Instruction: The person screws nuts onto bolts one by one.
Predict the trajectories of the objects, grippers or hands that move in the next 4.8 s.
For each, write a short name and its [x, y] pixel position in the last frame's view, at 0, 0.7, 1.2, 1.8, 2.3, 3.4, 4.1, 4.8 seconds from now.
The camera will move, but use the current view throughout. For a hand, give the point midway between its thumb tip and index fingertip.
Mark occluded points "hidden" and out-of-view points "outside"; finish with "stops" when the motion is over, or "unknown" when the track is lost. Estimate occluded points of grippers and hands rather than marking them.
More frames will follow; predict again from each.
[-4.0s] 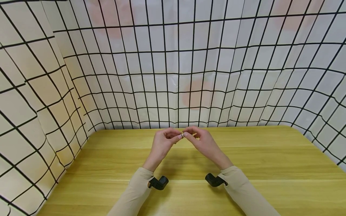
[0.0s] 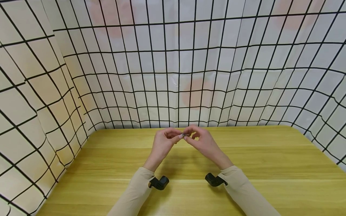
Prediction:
small silver bolt: [184, 135] [182, 134] [182, 133] [183, 133] [182, 134] [182, 145] [182, 149] [182, 151]
small silver nut: [183, 136] [182, 134] [183, 133] [181, 133] [180, 134] [180, 145] [180, 149] [180, 151]
left hand: [189, 134] [189, 133] [189, 133] [188, 133] [187, 133] [187, 144] [187, 149] [187, 151]
right hand: [189, 135] [189, 135] [190, 133] [191, 133] [190, 133] [190, 144] [191, 148] [191, 150]

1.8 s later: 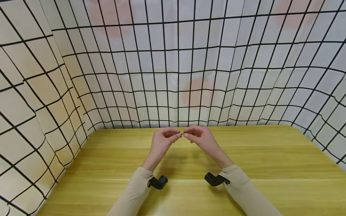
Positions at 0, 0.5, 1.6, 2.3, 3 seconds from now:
small silver bolt: [182, 133] [182, 134] [182, 144] [182, 149] [182, 150]
small silver nut: [181, 133] [180, 134] [179, 144] [180, 149] [180, 151]
left hand: [187, 133] [187, 133] [187, 144] [187, 148] [187, 150]
right hand: [191, 133] [190, 133] [190, 143] [190, 147] [190, 149]

